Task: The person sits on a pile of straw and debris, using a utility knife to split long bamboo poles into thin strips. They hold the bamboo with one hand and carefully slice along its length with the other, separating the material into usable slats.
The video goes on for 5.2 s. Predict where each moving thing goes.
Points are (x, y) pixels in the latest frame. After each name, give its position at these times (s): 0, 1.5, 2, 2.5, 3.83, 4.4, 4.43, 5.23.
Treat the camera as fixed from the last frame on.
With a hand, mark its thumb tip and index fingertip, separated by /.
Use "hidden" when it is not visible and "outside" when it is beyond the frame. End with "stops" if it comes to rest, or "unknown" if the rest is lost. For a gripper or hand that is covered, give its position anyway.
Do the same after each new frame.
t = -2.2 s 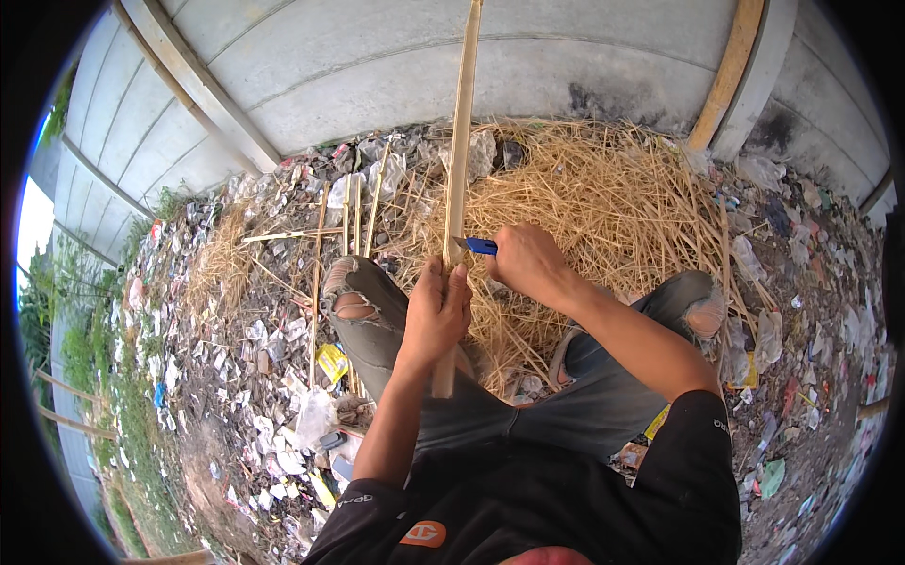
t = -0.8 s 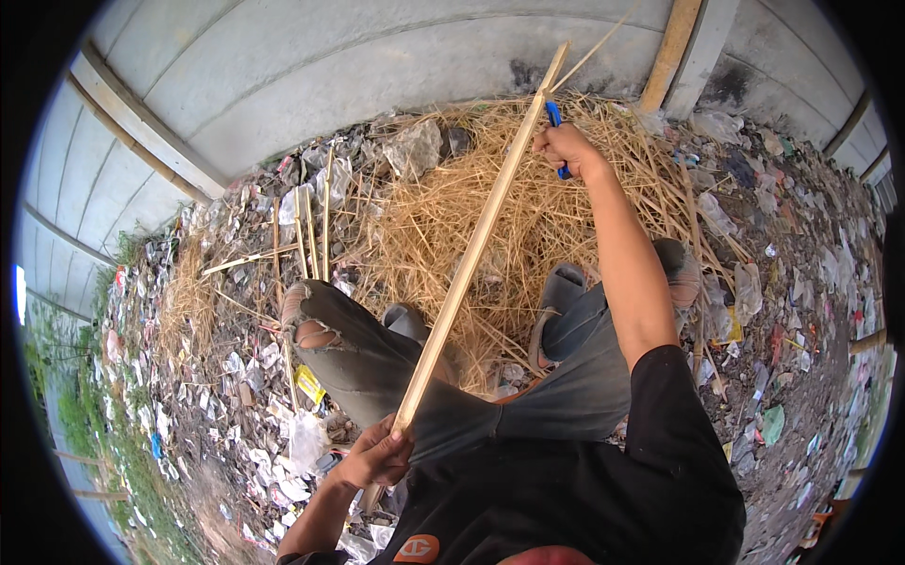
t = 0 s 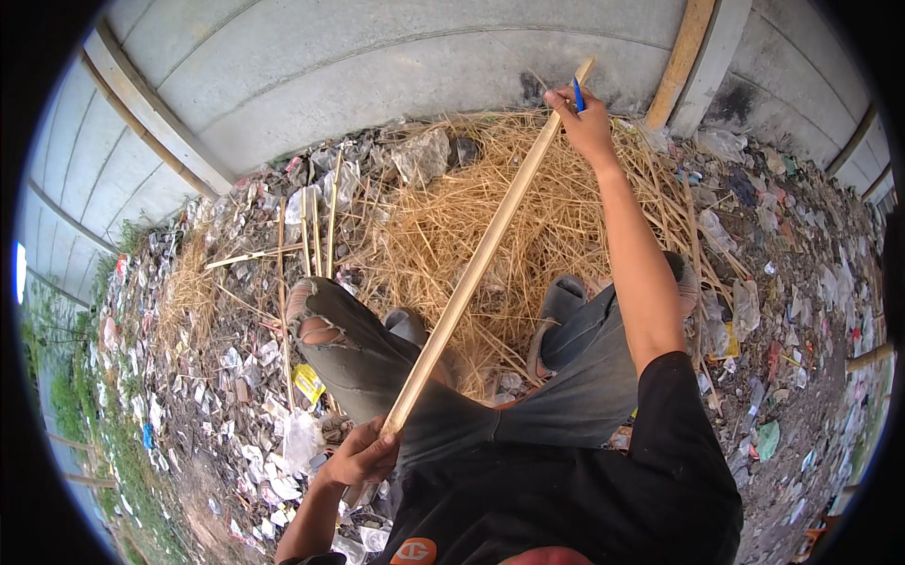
long bamboo slat: (472, 273) (379, 236) (383, 237) (388, 243) (393, 240) (481, 275) (480, 276) (455, 270)
blue utility knife: (578, 97) (424, 235) (405, 300) (412, 245) (420, 277) (563, 121) (561, 126) (551, 113)
left hand: (392, 436)/(396, 441) (378, 322)/(396, 323) (393, 326)/(381, 297) (396, 337)/(386, 310) (397, 334)/(383, 300) (428, 434)/(422, 398) (424, 437)/(418, 400) (392, 443)/(393, 407)
right hand: (547, 94)/(553, 96) (412, 247)/(443, 252) (392, 313)/(429, 306) (402, 258)/(435, 267) (415, 291)/(444, 283) (556, 122)/(565, 154) (553, 123)/(563, 153) (531, 116)/(552, 118)

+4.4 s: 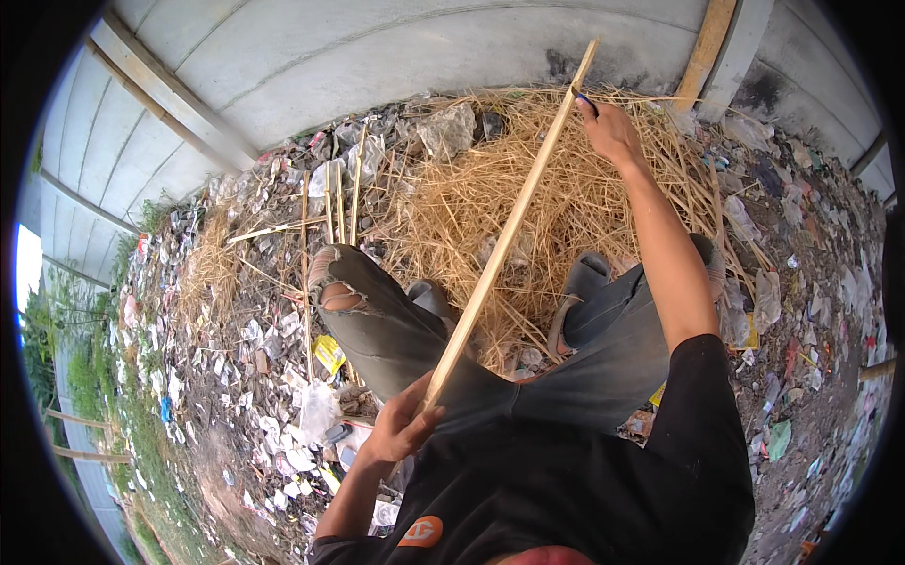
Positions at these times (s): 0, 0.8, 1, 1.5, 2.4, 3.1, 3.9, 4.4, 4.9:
long bamboo slat: (502, 247) (477, 241) (479, 244) (493, 245) (463, 212) (448, 207) (450, 267) (434, 261) (453, 270)
blue utility knife: (585, 102) (575, 87) (585, 93) (609, 103) (538, 122) (575, 96) (496, 187) (481, 191) (484, 194)
left hand: (440, 408)/(436, 371) (407, 414)/(410, 378) (407, 417)/(409, 382) (401, 421)/(419, 388) (418, 337)/(413, 330) (401, 341)/(412, 358) (446, 304)/(469, 301) (418, 275)/(434, 255) (451, 284)/(454, 263)
right hand: (578, 98)/(588, 129) (555, 90)/(577, 93) (565, 93)/(575, 105) (609, 65)/(602, 72) (493, 123)/(530, 153) (531, 98)/(543, 100) (457, 168)/(455, 185) (486, 208)/(502, 215) (506, 189)/(516, 194)

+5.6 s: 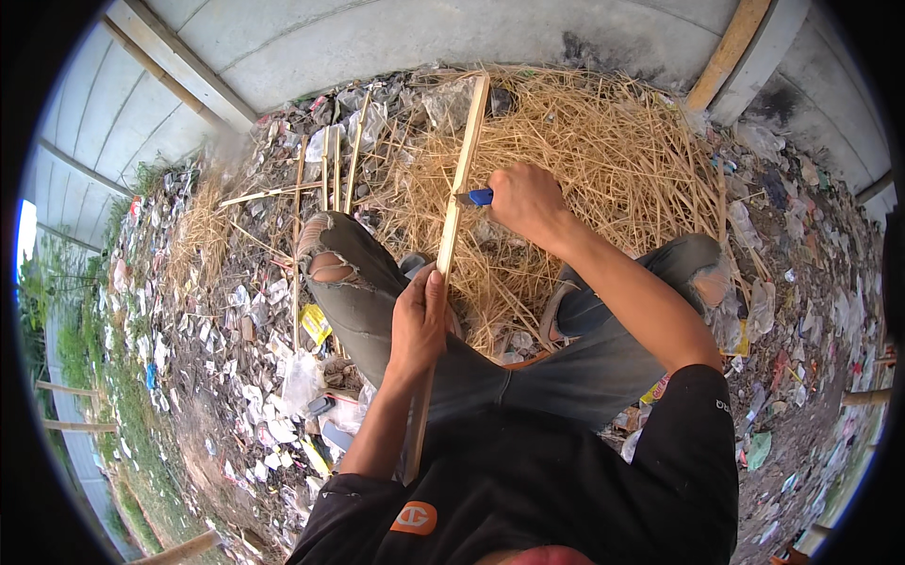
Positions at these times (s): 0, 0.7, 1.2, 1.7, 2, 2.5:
long bamboo slat: (444, 261) (432, 261) (438, 258) (447, 257) (450, 267) (410, 252)
blue utility knife: (481, 196) (587, 103) (473, 195) (479, 187) (605, 112) (457, 178)
left hand: (437, 273)/(449, 270) (423, 289)/(437, 305) (422, 265)/(452, 283) (439, 262)/(455, 284) (433, 312)/(447, 341) (397, 260)/(416, 282)
right hand: (503, 191)/(509, 197) (581, 125)/(583, 132) (494, 210)/(500, 212) (485, 182)/(496, 187) (588, 128)/(594, 134) (473, 189)/(477, 193)

